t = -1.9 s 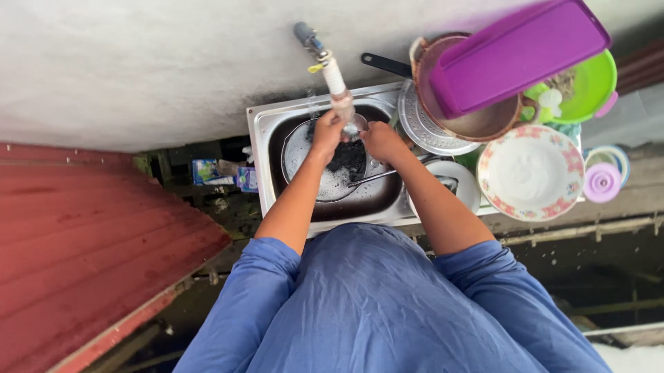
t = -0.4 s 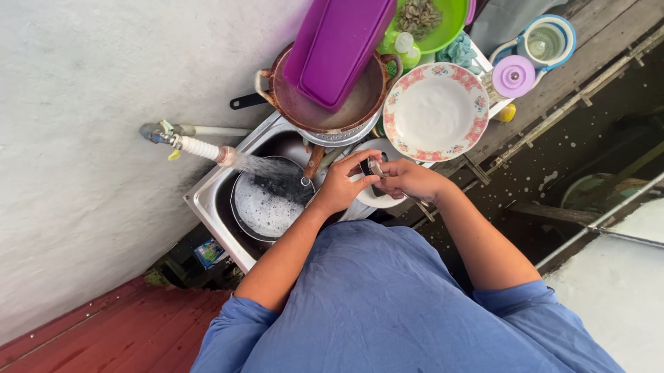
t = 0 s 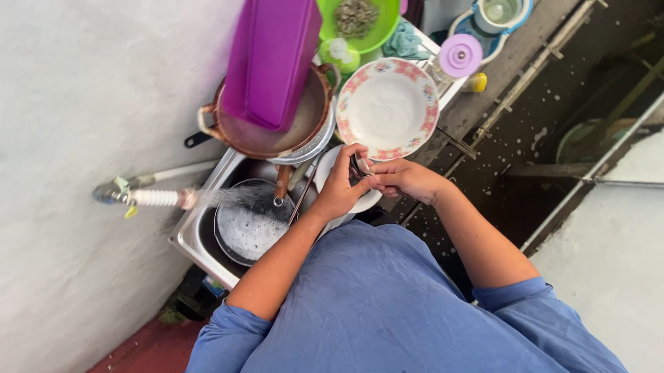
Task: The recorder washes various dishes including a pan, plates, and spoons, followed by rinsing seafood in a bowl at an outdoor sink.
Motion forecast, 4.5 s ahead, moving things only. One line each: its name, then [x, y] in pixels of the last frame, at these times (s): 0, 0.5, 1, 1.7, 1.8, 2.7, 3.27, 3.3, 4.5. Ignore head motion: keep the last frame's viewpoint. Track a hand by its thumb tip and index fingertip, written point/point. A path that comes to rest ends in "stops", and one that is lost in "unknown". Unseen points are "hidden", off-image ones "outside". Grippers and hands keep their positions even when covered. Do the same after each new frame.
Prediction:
metal spoons: [363, 169] [430, 151] [438, 109] hidden hidden hidden [424, 139] stops
orange pan with black interior: [254, 222] [254, 222] [254, 222] [254, 222] [254, 222] [252, 208] [243, 211] [242, 211] [200, 247]
dark soapy sponge: [352, 179] [352, 179] [352, 179] [352, 179] [352, 179] [352, 179] [352, 179] [352, 179] [343, 165]
left hand: [375, 181]/[370, 150] [424, 150]/[425, 134] [398, 171]/[380, 131] [314, 225]/[313, 218] [290, 237]/[290, 232] [271, 246]/[273, 251] [249, 251]/[240, 257] [246, 251]/[237, 257] [227, 291]/[226, 290]
right hand: [371, 177]/[368, 184] [438, 174]/[427, 177] [441, 132]/[438, 131] [447, 133]/[457, 126] [449, 136]/[464, 125] [384, 166]/[387, 160] [391, 160]/[393, 159] [390, 161]/[392, 160] [340, 187]/[335, 154]

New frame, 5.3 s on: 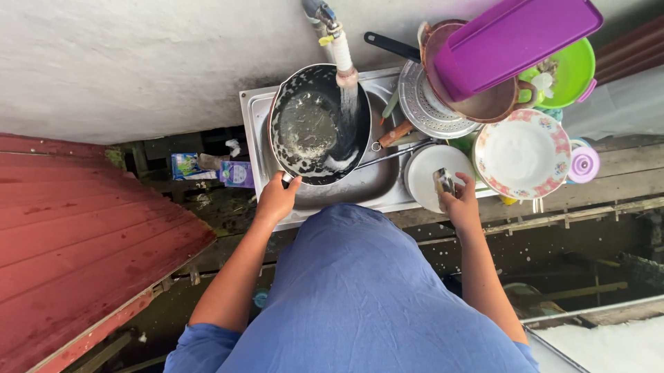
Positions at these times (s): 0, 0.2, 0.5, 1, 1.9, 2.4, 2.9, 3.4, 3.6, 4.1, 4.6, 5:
orange pan with black interior: [320, 124] [311, 132] [306, 148] [358, 133] [318, 117] [339, 116] [364, 127] [365, 110] [353, 107] [318, 142] [343, 168] [333, 167]
dark soapy sponge: [445, 183] [447, 183] [448, 179] [457, 183] stops
left hand: [299, 178]/[291, 177] [294, 182]/[286, 185] [288, 190]/[281, 204] [327, 172]/[321, 189] [304, 177]/[292, 166] [322, 179]/[319, 171] [328, 190]/[332, 181] [334, 174]/[333, 164] [325, 169]/[322, 154] [288, 191]/[275, 180] [302, 217]/[303, 207] [291, 215]/[293, 203]
right hand: [444, 195]/[458, 174] [443, 195]/[456, 173] [446, 192]/[456, 169] [454, 194]/[463, 173] [453, 196]/[460, 175] stops

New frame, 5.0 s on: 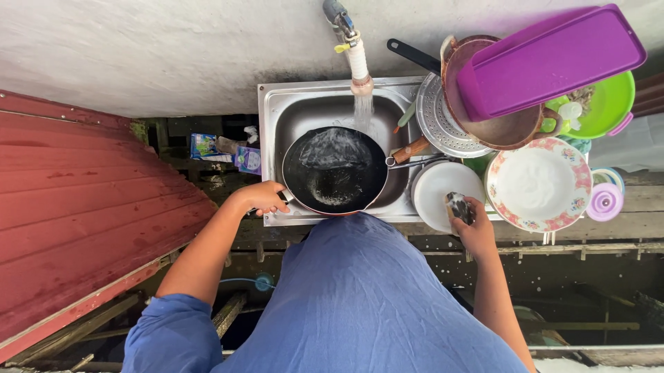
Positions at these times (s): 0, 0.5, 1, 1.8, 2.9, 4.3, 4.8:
orange pan with black interior: [335, 170] [333, 151] [347, 153] [303, 142] [282, 163] [283, 168] [293, 165]
dark soapy sponge: [460, 208] [460, 209] [462, 207] [381, 146] [275, 126] [293, 131] [263, 128]
left hand: [286, 212]/[290, 200] [271, 192]/[280, 180] [289, 212]/[300, 204] [285, 219]/[277, 203] [268, 236]/[263, 215] [245, 233]/[245, 210] [254, 236]/[252, 212]
right hand: [454, 220]/[466, 198] [454, 221]/[467, 200] [456, 220]/[469, 198] [383, 172]/[383, 137] [290, 143]/[282, 129] [308, 146]/[302, 133] [281, 138]/[269, 132]

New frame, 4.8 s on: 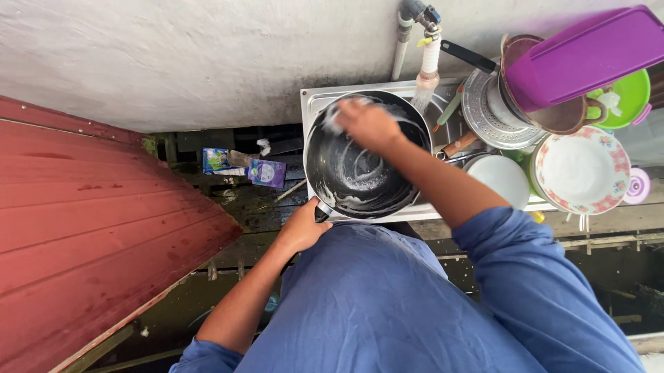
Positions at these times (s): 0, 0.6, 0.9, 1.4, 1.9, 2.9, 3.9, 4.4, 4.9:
orange pan with black interior: [366, 154] [374, 142] [382, 151] [349, 131] [300, 96] [223, 111] [268, 90] [291, 129] [312, 128]
dark soapy sponge: [337, 118] [378, 177] [346, 143] [334, 173] [297, 187] [328, 160] [300, 132] [252, 106] [250, 113]
left hand: [329, 226]/[322, 202] [352, 219]/[345, 197] [366, 228]/[355, 204] [319, 195]/[335, 211] [268, 178]/[303, 178] [302, 157]/[294, 146] [298, 186]/[290, 178] [301, 211]/[291, 198] [313, 212]/[304, 197]
right hand: [355, 128]/[343, 122] [393, 186]/[381, 173] [365, 160]/[357, 146] [352, 182]/[335, 166] [312, 201]/[304, 189] [337, 173]/[326, 158] [311, 154]/[297, 132] [269, 127]/[259, 108] [269, 121]/[254, 120]

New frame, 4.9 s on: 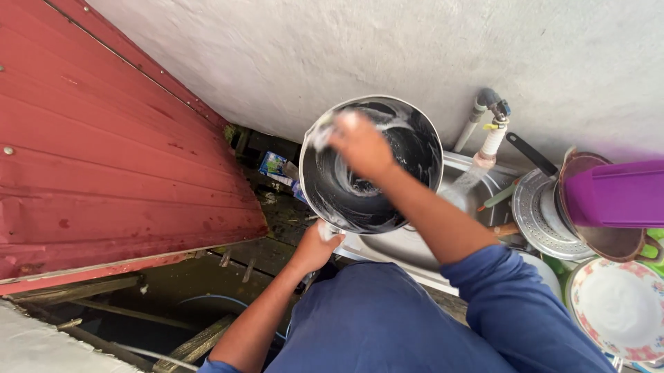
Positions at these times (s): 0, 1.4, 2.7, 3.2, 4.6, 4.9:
orange pan with black interior: [370, 164] [388, 201] [370, 206] [348, 196] [377, 182] [394, 201]
dark soapy sponge: [327, 133] [423, 198] [409, 164] [416, 208] [497, 282] [508, 283]
left hand: [342, 235]/[339, 219] [345, 225]/[340, 220] [322, 208]/[322, 207] [311, 210]/[308, 210] [343, 222]/[340, 219] [362, 236]/[363, 233]
right hand: [339, 144]/[328, 139] [420, 214]/[430, 188] [412, 175]/[416, 164] [416, 226]/[420, 211] [495, 292]/[514, 284] [506, 296]/[526, 293]

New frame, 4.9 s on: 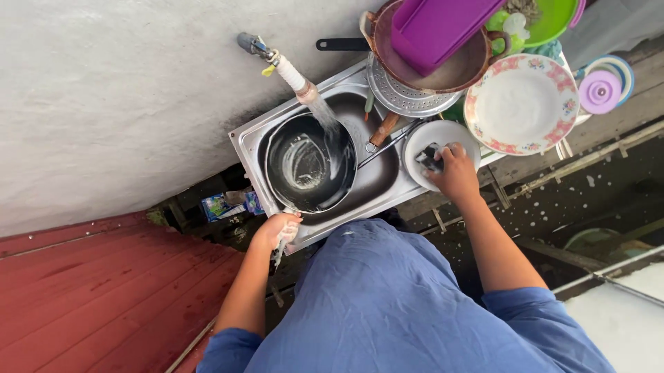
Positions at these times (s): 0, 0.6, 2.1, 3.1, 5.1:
green bowl of seafood: [542, 15] [542, 15] [542, 15] [540, 1] [573, 120]
left hand: [299, 218]/[297, 215] [319, 208]/[316, 210] [306, 130]/[311, 128] [292, 193]/[293, 190] [294, 175]/[297, 170]
right hand: [429, 174]/[440, 158] [331, 103]/[322, 108] [528, 70]/[517, 65] [513, 35]/outside [607, 161]/[602, 155]

